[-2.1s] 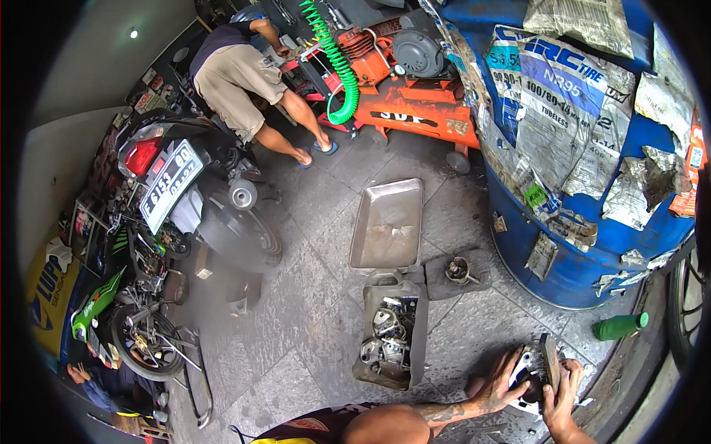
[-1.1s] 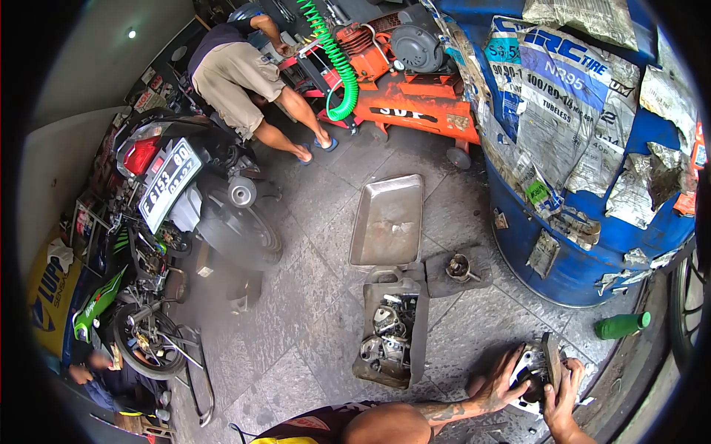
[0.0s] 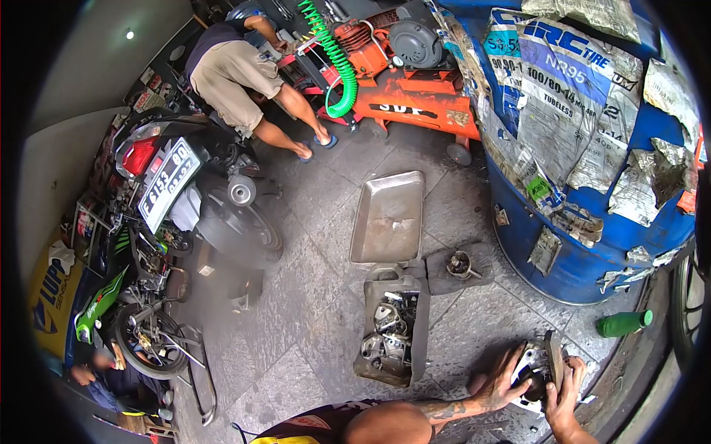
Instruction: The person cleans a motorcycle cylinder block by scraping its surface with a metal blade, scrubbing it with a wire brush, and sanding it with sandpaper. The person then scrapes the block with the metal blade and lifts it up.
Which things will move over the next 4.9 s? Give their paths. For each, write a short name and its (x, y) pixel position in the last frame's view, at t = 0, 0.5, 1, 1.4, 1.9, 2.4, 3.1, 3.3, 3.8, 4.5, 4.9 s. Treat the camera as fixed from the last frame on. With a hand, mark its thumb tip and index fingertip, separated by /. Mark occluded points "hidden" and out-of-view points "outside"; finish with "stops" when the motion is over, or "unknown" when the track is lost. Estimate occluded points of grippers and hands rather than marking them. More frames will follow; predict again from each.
metal cylinder block: (533, 376) (533, 377) (537, 380) (533, 374) (530, 370) (530, 366) (529, 360) (529, 366) (531, 367) (535, 369) (541, 365)
wooden-handled wire brush: (554, 360) (554, 360) (561, 355) (598, 367) (564, 385) (558, 378) (558, 360) (557, 371) (590, 407) (563, 390) (552, 395)
left hand: (529, 380)/(520, 345) (529, 380)/(520, 344) (528, 378)/(523, 342) (526, 368)/(541, 328) (527, 379)/(518, 337) (520, 369)/(513, 325) (521, 358)/(511, 313) (522, 363)/(513, 317) (521, 365)/(514, 319) (527, 366)/(527, 326) (537, 366)/(544, 327)
right hand: (548, 386)/(563, 365) (548, 385)/(563, 364) (553, 382)/(569, 359) (578, 393)/(595, 381) (554, 424)/(569, 399) (552, 420)/(563, 391) (550, 396)/(564, 368) (548, 406)/(562, 378) (562, 443)/(587, 423) (546, 420)/(564, 399) (534, 429)/(552, 406)

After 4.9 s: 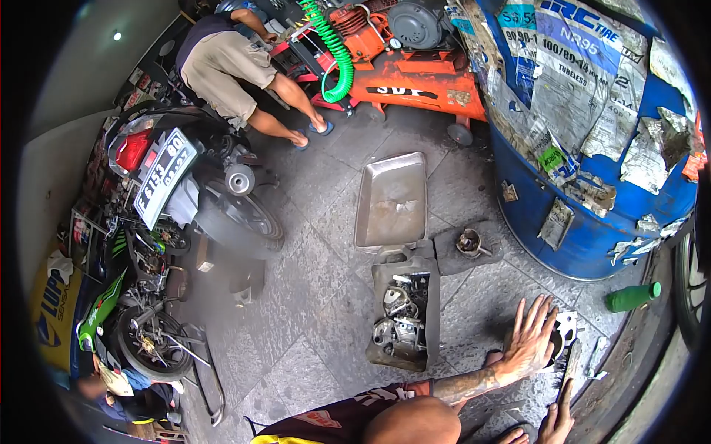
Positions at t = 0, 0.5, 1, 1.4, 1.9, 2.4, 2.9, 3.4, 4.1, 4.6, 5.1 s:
metal cylinder block: (558, 340) (557, 341) (558, 341) (558, 342) (559, 337) (552, 343) (555, 343) (556, 341) (552, 340) (541, 336) (544, 334)
wooden-handled wire brush: (570, 370) (571, 368) (572, 368) (572, 368) (567, 372) (567, 371) (571, 358) (587, 304) (587, 358) (577, 361) (589, 339)
left hand: (553, 341)/(558, 301) (550, 343)/(558, 304) (549, 341)/(560, 305) (549, 341)/(561, 304) (547, 340)/(554, 312) (540, 339)/(553, 308) (544, 341)/(554, 306) (540, 335)/(548, 293) (543, 326)/(578, 290) (532, 325)/(537, 294) (531, 330)/(543, 295)
right hand: (555, 406)/(571, 380) (556, 405)/(570, 382) (555, 405)/(570, 381) (556, 403)/(573, 380) (555, 412)/(568, 387) (556, 406)/(573, 380) (557, 402)/(576, 373) (595, 330)/(594, 309) (591, 385)/(599, 361) (564, 389)/(582, 371) (573, 368)/(591, 348)

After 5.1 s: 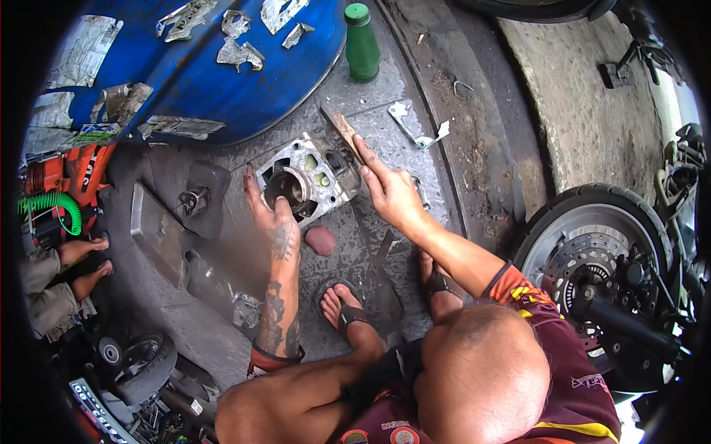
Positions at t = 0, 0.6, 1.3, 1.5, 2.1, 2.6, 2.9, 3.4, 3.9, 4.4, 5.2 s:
metal cylinder block: (302, 184) (311, 180) (321, 174) (317, 174) (318, 174) (321, 172) (322, 173) (316, 175) (314, 177) (311, 180) (311, 186)
wooden-handled wire brush: (345, 135) (384, 174) (365, 174) (339, 139) (371, 183) (354, 135) (372, 169) (342, 133) (347, 142) (368, 182) (333, 106)
left hand: (281, 201)/(254, 168) (309, 235)/(265, 147) (315, 173)/(293, 140) (305, 163)/(284, 134) (306, 171)/(294, 136) (301, 167)/(290, 132) (308, 173)/(296, 140) (299, 167)/(288, 133) (298, 168)/(283, 136) (295, 167)/(286, 134) (295, 175)/(284, 135)
right hand: (370, 173)/(363, 138) (406, 218)/(403, 193) (391, 208)/(385, 174) (362, 172)/(354, 139) (396, 219)/(389, 185) (377, 174)/(372, 143) (393, 200)/(387, 171) (365, 167)/(360, 142) (365, 171)/(360, 145) (387, 213)/(382, 185) (353, 134)/(350, 112)

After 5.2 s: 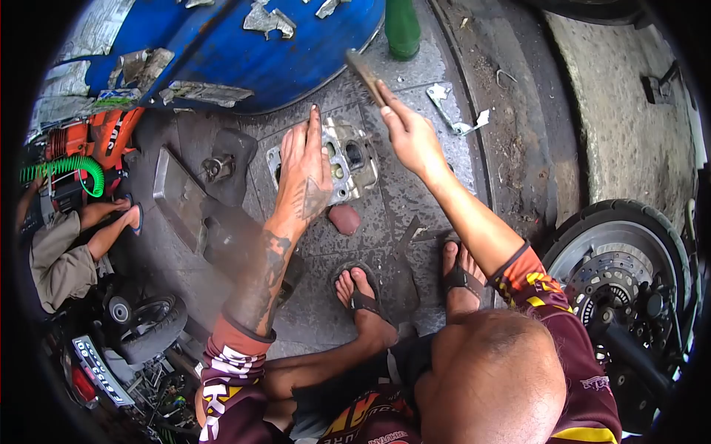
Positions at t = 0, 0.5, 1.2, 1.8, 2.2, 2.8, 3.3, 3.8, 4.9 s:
metal cylinder block: (338, 162) (345, 170) (334, 168) (335, 169) (329, 169) (319, 170) (320, 170) (309, 176) (309, 176)
wooden-handled wire brush: (368, 81) (441, 148) (407, 90) (360, 102) (385, 82) (308, 163) (400, 136) (373, 195) (373, 195)
reddish sandpaper piece: (343, 219) (343, 219) (343, 219) (343, 219) (343, 219) (343, 219) (343, 219) (343, 219) (370, 259)
left hand: (322, 149)/(313, 107) (332, 177)/(328, 117) (320, 158)/(307, 120) (316, 159)/(288, 108) (307, 158)/(278, 110) (292, 166)/(269, 139) (292, 164)/(264, 138) (231, 236)/(223, 197) (357, 273)/(359, 265)
right hand: (387, 111)/(385, 89) (451, 190)/(448, 166) (420, 123)/(413, 95) (383, 140)/(371, 113) (409, 119)/(397, 92) (372, 206)/(347, 161) (426, 170)/(430, 133) (409, 247)/(393, 236) (372, 254)/(367, 246)

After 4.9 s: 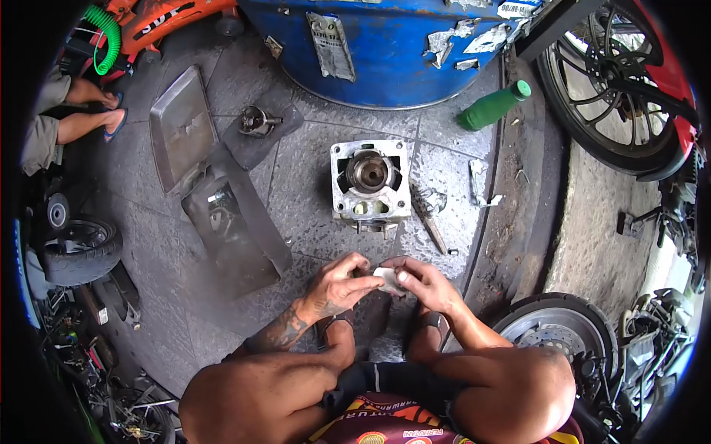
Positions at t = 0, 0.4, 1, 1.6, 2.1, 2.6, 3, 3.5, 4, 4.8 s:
metal cylinder block: (370, 182) (371, 182) (395, 180) (402, 184) (403, 184) (402, 184) (405, 184) (405, 185) (410, 184) (416, 187)
reddish sandpaper piece: (389, 277) (449, 183) (419, 178) (418, 199) (427, 185) (437, 169) (424, 199) (461, 164) (467, 187) (484, 193)
left hand: (372, 286)/(382, 279) (352, 181)/(332, 145) (393, 145)/(391, 132) (406, 149)/(408, 138) (409, 149)/(411, 138) (412, 147)/(412, 136) (420, 153)/(418, 141) (417, 157)/(421, 144) (426, 164)/(393, 123) (422, 172)/(417, 146)
right hand: (397, 274)/(387, 266) (450, 189)/(447, 176) (413, 174)/(429, 180) (413, 196)/(429, 205) (425, 182)/(438, 194) (435, 168)/(448, 180) (420, 197)/(433, 208) (460, 160)/(468, 173) (473, 177)/(475, 179) (492, 189)/(492, 192)

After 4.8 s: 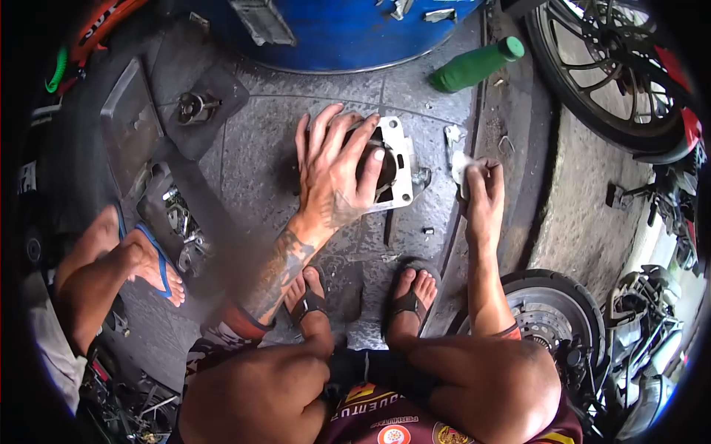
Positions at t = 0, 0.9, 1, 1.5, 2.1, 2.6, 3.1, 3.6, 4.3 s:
metal cylinder block: (380, 164) (381, 184) (377, 181) (378, 184) (383, 190) (380, 190) (383, 194) (384, 194) (379, 200)
reddish sandpaper piece: (462, 170) (411, 140) (414, 168) (409, 155) (416, 177) (413, 168) (413, 188) (457, 197) hidden
left hand: (381, 153)/(374, 119) (365, 155)/(363, 127) (365, 151)/(362, 125) (367, 151)/(368, 129) (366, 156)/(369, 131) (369, 162)/(369, 136) (369, 161)/(371, 135) (371, 165)/(373, 140) (378, 185)/(373, 145)
right hand: (472, 165)/(473, 169) (400, 139)/(419, 131) (398, 167)/(413, 151) (398, 150)/(447, 107) (394, 168)/(452, 129) (399, 164)/(434, 134) (406, 190)/(426, 216) (454, 200)/(462, 201) (366, 288)/(365, 280)

